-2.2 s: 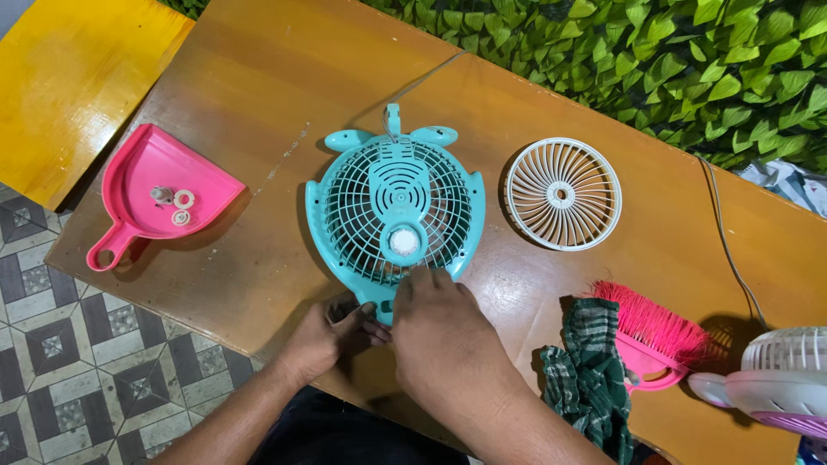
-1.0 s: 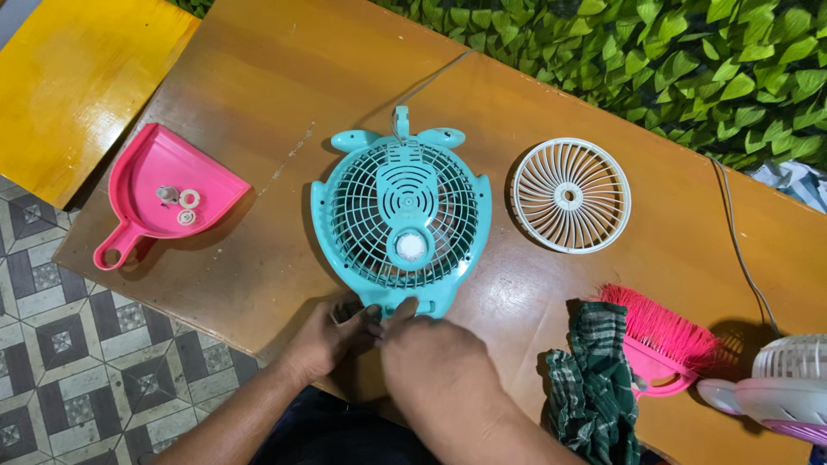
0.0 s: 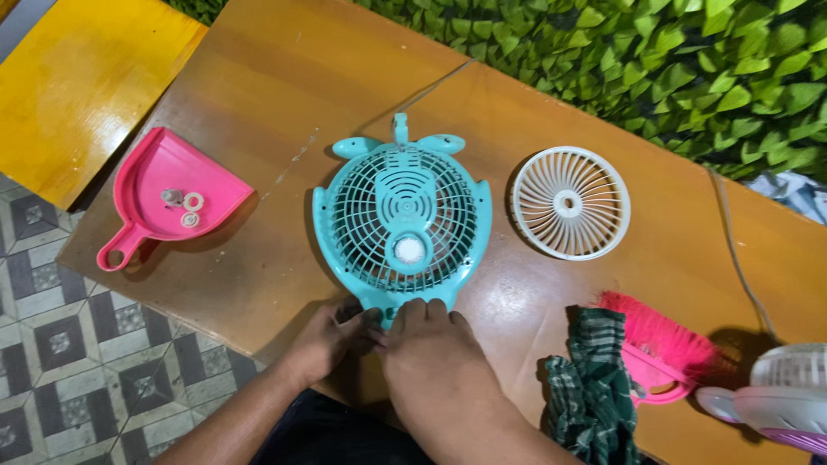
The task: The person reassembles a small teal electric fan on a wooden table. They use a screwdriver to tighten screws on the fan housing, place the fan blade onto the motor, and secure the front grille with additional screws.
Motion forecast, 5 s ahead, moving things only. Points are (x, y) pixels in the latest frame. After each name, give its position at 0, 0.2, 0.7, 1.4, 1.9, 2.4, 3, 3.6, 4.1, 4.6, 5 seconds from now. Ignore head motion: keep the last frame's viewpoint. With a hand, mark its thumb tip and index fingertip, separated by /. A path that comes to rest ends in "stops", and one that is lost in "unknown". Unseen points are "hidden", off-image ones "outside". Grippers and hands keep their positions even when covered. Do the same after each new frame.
yellow and black screwdriver: hidden hidden hidden (549, 332) (530, 337) (523, 338) (515, 344) (503, 353) stops
left hand: (373, 310)/(383, 319) (374, 311)/(386, 323) (386, 316)/(400, 329) (156, 217)/(159, 205) (172, 219)/(172, 214) (169, 219)/(161, 200) (195, 258)/(190, 250) (343, 288)/(339, 280) (347, 293)/(342, 281) (301, 233)/(297, 226) (307, 232)/(310, 226)
right hand: (400, 362)/(415, 341) (422, 359)/(427, 343) (424, 335)/(438, 349) (574, 329)/(562, 331) (555, 335)/(543, 342) (552, 336)/(538, 345) (541, 344)/(529, 349) (525, 354)/(517, 356) stops

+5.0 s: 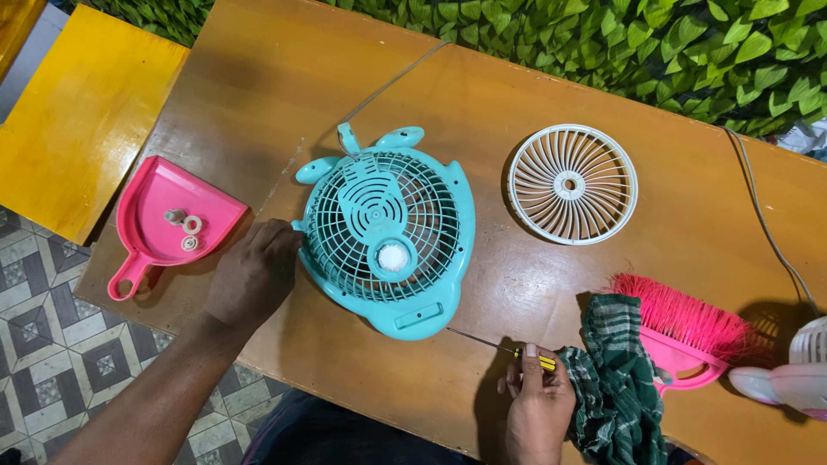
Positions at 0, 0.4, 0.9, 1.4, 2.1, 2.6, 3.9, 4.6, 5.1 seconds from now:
teal electric fan: (384, 232) (384, 233) (408, 235) (419, 224) stops
yellow and black screwdriver: (508, 350) (506, 349) (604, 365) (395, 323) (366, 299) hidden hidden hidden hidden
left hand: (296, 245)/(298, 238) (288, 231)/(293, 224) (335, 282)/(333, 297) (345, 288)/(351, 301) (348, 289)/(359, 298) (351, 297)/(357, 303) (348, 298)/(357, 284) stops
right hand: (529, 349)/(522, 351) (528, 349)/(522, 351) (633, 377)/(633, 372) (384, 325)/(395, 313) (356, 309)/(372, 295) (351, 314)/(355, 264) (341, 313)/(338, 284) (357, 325)/(364, 295) (352, 325)/(355, 263)

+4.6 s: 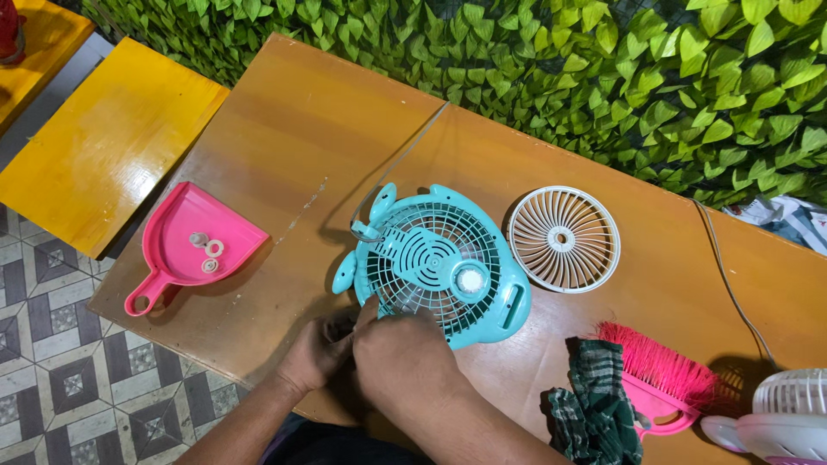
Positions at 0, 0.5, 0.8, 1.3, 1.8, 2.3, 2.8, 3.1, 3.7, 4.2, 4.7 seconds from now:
teal electric fan: (432, 267) (430, 268) (428, 267) (430, 268) (426, 270) (426, 274) (429, 272) (423, 276) (423, 283) (409, 312) (403, 326)
yellow and black screwdriver: hidden hidden hidden hidden hidden hidden hidden (561, 406) (532, 362) hidden hidden
left hand: (363, 334)/(368, 317) (363, 335)/(366, 317) (362, 334)/(365, 318) (361, 337)/(367, 318) (364, 337)/(361, 322) (364, 350)/(368, 330) (364, 350)/(363, 337) (373, 355)/(365, 334) (367, 360)/(350, 337) (333, 389)/(320, 370) (334, 250)/(303, 274)
right hand: (379, 360)/(385, 333) (375, 361)/(380, 303) (369, 353)/(367, 292) (378, 351)/(369, 297) (369, 356)/(372, 337) (355, 358)/(372, 320) (360, 372)/(370, 340) (550, 404)/(551, 384) (509, 385)/(542, 355) (493, 377)/(494, 318) (493, 347)/(500, 320)

